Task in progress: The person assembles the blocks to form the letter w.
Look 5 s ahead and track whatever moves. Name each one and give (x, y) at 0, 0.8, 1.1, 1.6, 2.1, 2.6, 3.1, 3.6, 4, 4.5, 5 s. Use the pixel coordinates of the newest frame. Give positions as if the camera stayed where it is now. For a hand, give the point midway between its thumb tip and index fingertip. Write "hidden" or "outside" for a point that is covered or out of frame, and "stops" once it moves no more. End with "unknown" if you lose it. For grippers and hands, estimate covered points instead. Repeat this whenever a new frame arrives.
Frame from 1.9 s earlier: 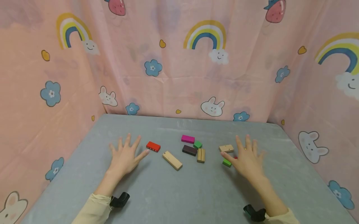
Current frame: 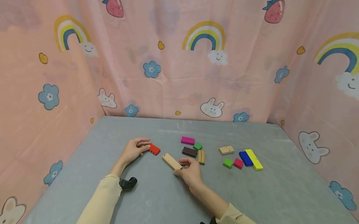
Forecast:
long pale wooden block: (172, 162) (165, 167) (163, 168) stops
left hand: (156, 143) (156, 144) (157, 145) (158, 146) (158, 146) (163, 151) (163, 156) stops
right hand: (182, 166) (174, 172) (172, 172) (171, 173) (169, 175) (171, 175) (171, 175) (197, 158) (210, 145) (207, 141) (204, 145)

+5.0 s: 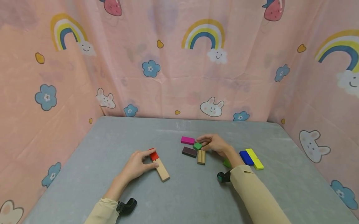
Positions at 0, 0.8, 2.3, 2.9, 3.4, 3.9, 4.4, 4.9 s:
emerald green square block: (197, 146) (196, 146) (197, 143) (185, 167) (179, 174) (174, 181) stops
right hand: (204, 144) (203, 145) (202, 143) (190, 166) (185, 174) (180, 181) stops

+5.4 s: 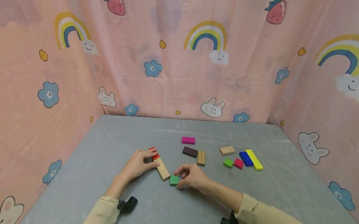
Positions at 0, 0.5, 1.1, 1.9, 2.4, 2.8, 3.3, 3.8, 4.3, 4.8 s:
striped wooden block: (201, 158) (201, 158) (201, 158) (201, 158) (201, 158) (201, 157) (201, 157) (201, 155) (186, 162) (183, 165)
right hand: (181, 180) (181, 180) (181, 180) (203, 156) (211, 154) (207, 156) (208, 155) (207, 154) (192, 161) (189, 164)

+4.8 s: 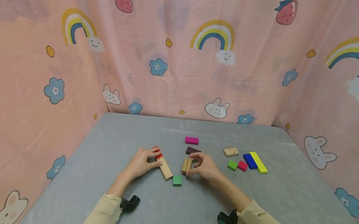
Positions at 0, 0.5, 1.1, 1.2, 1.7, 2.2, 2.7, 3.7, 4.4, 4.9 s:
right hand: (192, 164) (193, 168) (192, 169) (192, 169) (192, 170) (192, 170) (192, 170) (202, 147) (203, 149) (200, 150)

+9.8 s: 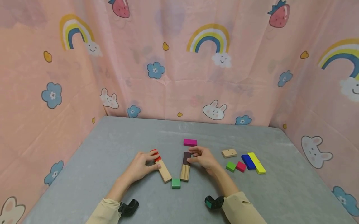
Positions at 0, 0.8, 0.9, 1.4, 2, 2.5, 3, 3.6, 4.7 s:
lime green square block: (231, 167) (231, 167) (231, 167) (231, 167) (231, 167) (231, 166) (231, 168) (229, 168) (218, 162)
right hand: (193, 154) (193, 154) (196, 153) (230, 151) (239, 160) (235, 164) (235, 167) (233, 168) (222, 160)

